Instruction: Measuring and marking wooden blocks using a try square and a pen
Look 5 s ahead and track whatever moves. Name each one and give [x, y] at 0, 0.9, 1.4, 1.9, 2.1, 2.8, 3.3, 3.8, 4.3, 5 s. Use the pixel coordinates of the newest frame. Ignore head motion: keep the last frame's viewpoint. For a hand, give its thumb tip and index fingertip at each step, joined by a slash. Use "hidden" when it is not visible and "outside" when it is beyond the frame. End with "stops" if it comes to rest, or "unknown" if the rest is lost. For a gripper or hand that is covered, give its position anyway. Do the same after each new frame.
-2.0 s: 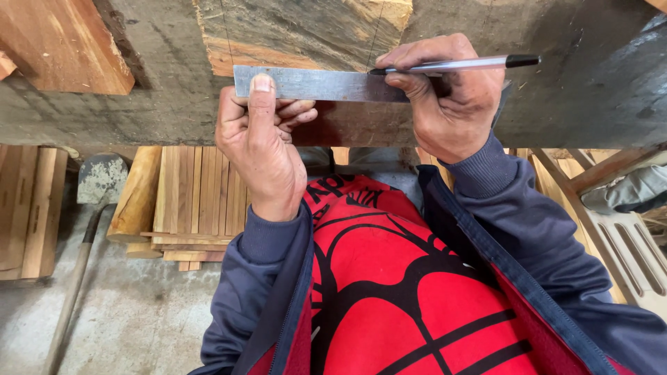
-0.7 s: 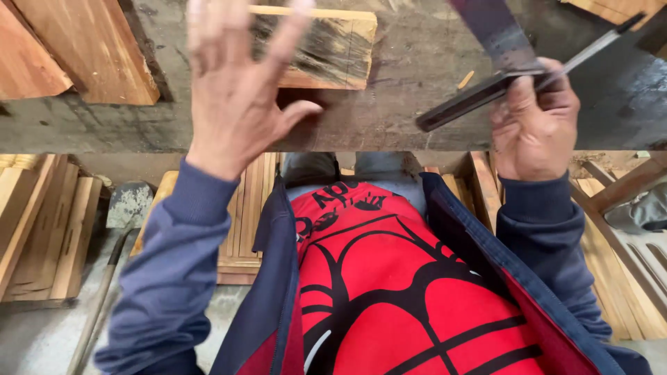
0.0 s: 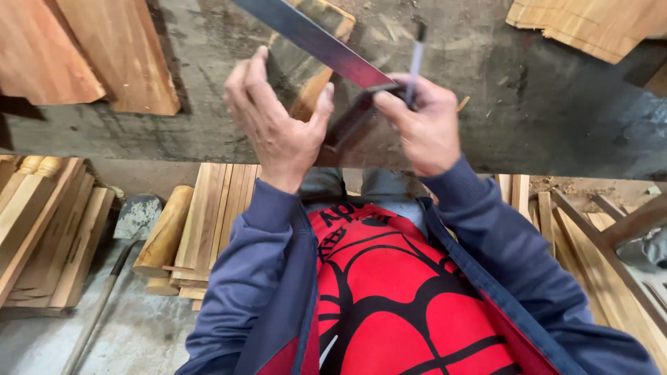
metal try square with black handle: [333, 54] [334, 45] [336, 46] [335, 46] [335, 45] [327, 39] [313, 21] stops
ballpoint pen with black cap: [416, 65] [404, 59] [404, 53] [405, 53] [404, 52] [438, 45] [375, 28] [373, 55] [410, 97] [393, 36]
wooden block with dark-stained face: [307, 57] [325, 52] [324, 53] [322, 52] [323, 51] [304, 60] [303, 66] [302, 69] [304, 69] [299, 72]
left hand: [324, 86]/[257, 51] [361, 93]/[346, 54] [361, 90]/[346, 54] [362, 90]/[346, 52] [359, 89]/[345, 52] [352, 97]/[343, 50] [366, 98]/[345, 56] [354, 101]/[344, 59] [346, 99]/[347, 59] [352, 102]/[342, 57]
right hand: [377, 94]/[381, 84] [368, 88]/[368, 79] [369, 87]/[368, 74] [369, 86]/[368, 74] [369, 87]/[367, 73] [414, 66]/[395, 64] [362, 24]/outside [353, 52]/[346, 48] [390, 97]/[385, 93] [342, 25]/[345, 20]

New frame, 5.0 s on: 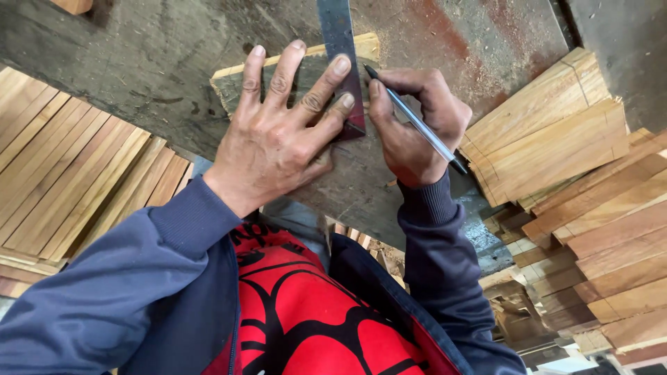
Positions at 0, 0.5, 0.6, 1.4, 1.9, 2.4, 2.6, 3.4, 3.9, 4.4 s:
metal try square with black handle: [340, 47] [339, 43] [340, 44] [339, 45] [338, 46] [339, 44] [344, 50] outside [469, 203] [358, 184]
ballpoint pen with black cap: [416, 121] [411, 118] [412, 117] [424, 149] [417, 150] [437, 173] [386, 156] outside outside [357, 285]
wooden block with dark-stained face: [299, 83] [298, 82] [299, 81] [301, 82] [301, 81] [305, 80] [315, 92] [337, 169] [316, 173] [316, 173]
left hand: [331, 142]/[350, 100] [331, 145]/[349, 101] [333, 146]/[349, 100] [321, 134]/[348, 99] [320, 133]/[347, 100] [325, 139]/[351, 101] [335, 155]/[355, 101] [309, 201]/[311, 180] [334, 295]/[356, 224] [243, 156]/[252, 157]
right hand: [377, 79]/[383, 78] [371, 77]/[376, 76] [369, 76]/[376, 75] [381, 116]/[388, 115] [375, 118]/[381, 118] [408, 145]/[403, 126] [368, 133]/[359, 132] outside [461, 210]/[452, 210] [350, 273]/[336, 259]

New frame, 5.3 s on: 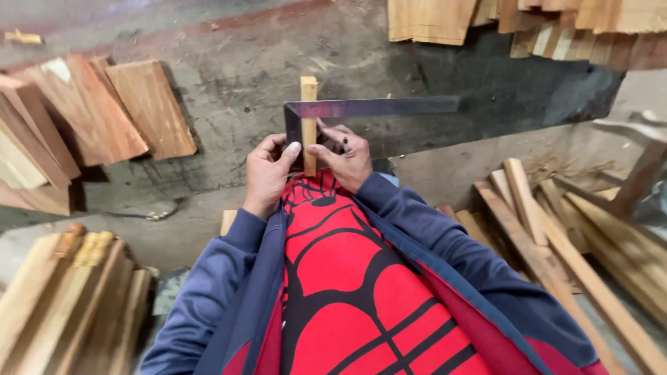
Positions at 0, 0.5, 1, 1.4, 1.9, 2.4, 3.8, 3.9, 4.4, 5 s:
metal try square with black handle: [344, 108] [341, 110] [340, 110] [342, 110] [344, 110] [328, 114] [382, 132] [403, 127] [413, 178] [368, 82]
ballpoint pen with black cap: [336, 142] [332, 132] [330, 131] [331, 131] [366, 141] [361, 71] [390, 161] [405, 158] [434, 226] [428, 146]
wooden block with dark-stained face: [308, 125] [311, 124] [310, 124] [310, 124] [308, 120] [308, 120] [308, 120] [308, 120] [302, 127] [285, 108]
left hand: [298, 143]/[296, 136] [298, 144]/[298, 142] [297, 143]/[298, 142] [299, 142]/[300, 142] [302, 146]/[301, 149] [298, 148]/[295, 152] [350, 189]/[343, 178] [360, 204]/[352, 175] [311, 151]/[294, 133] [286, 145]/[273, 107]
right hand: [309, 148]/[318, 124] [311, 144]/[320, 126] [312, 145]/[320, 129] [310, 145]/[319, 128] [347, 129]/[341, 129] [343, 70]/[338, 67] [372, 186]/[347, 159] [384, 183]/[362, 167] [392, 249]/[383, 224] [403, 128]/[407, 117]

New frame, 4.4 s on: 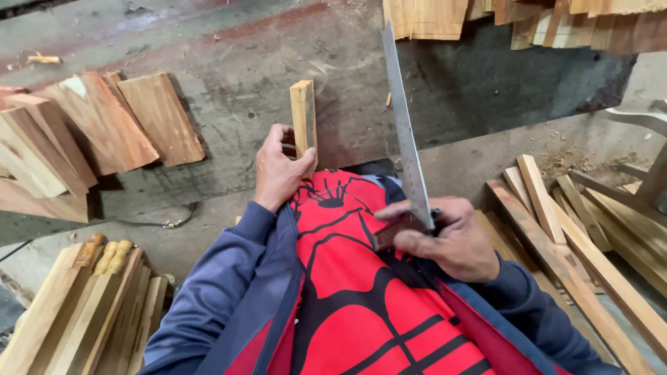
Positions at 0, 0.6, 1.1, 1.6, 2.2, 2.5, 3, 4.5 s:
metal try square with black handle: [411, 167] [367, 76] [267, 84] [271, 71] [269, 69] [270, 70] [260, 64] [275, 78]
ballpoint pen with black cap: [434, 214] [429, 137] [329, 121] [328, 113] [324, 110] [326, 113] [355, 88] [327, 117]
wooden block with dark-stained face: [304, 125] [287, 106] [274, 106] [267, 104] [268, 103] [269, 103] [268, 104] [272, 114]
left hand: [313, 148]/[296, 130] [288, 143]/[275, 106] [304, 141]/[275, 104] [282, 121]/[284, 104] [283, 120]/[284, 100] [282, 119]/[285, 100] [282, 120]/[284, 100] [286, 126]/[254, 84]
right hand: [393, 239]/[383, 214] [403, 121]/[407, 109] [309, 126]/[313, 117] [310, 122]/[313, 119] [306, 118]/[309, 116] [309, 120]/[312, 117] [331, 83]/[325, 86] [304, 114]/[300, 115]

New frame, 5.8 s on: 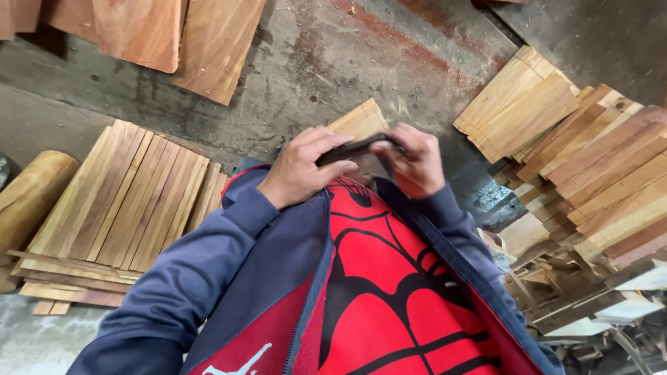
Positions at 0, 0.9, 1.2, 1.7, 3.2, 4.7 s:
metal try square with black handle: [365, 145] [366, 128] [365, 127] [366, 128] [368, 133] [371, 139]
ballpoint pen with black cap: [396, 146] [400, 138] [400, 137] [399, 135] [408, 142] [424, 172]
left hand: [344, 154]/[348, 143] [335, 128]/[335, 123] [334, 127]/[336, 123] [334, 128]/[335, 123] [336, 133]/[333, 130] [337, 132]/[333, 131]
right hand: [373, 144]/[375, 142] [381, 130]/[387, 117] [380, 129]/[386, 118] [380, 130]/[387, 118] [397, 142]/[399, 137] [416, 168]/[420, 167]

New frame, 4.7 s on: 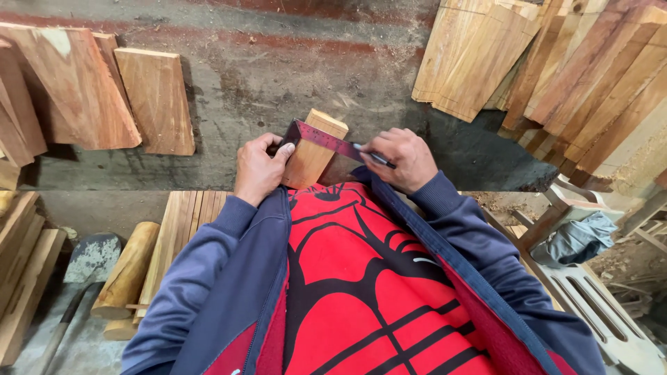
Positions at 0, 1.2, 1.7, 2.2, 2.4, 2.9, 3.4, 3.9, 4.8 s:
metal try square with black handle: [325, 140] [375, 178] [434, 154] [441, 149] [448, 157] [432, 148] [427, 144] [448, 174] [437, 211]
ballpoint pen with black cap: [373, 156] [400, 205] [430, 184] [457, 166] [455, 166] [449, 165] [444, 160] [445, 181] [447, 228]
wooden block with dark-stained face: [313, 151] [315, 157] [335, 152] [480, 58] [476, 55] [458, 65] [452, 86] stops
brown wooden block with streaky grain: hidden hidden hidden outside outside outside outside [315, 148] [295, 167]
left hand: [288, 145]/[286, 145] [306, 173]/[288, 159] [348, 175]/[336, 133] [515, 98]/[488, 44] [507, 105]/[495, 35] [520, 86]/[466, 35] outside [296, 155]/[279, 129] [274, 207]/[253, 194]
right hand: [362, 155]/[368, 153] [394, 198]/[393, 197] [434, 169]/[456, 158] [441, 168]/[460, 160] [447, 169]/[465, 166] [432, 171]/[450, 159] [432, 165]/[446, 161] [441, 193]/[435, 184] [453, 205]/[448, 205]

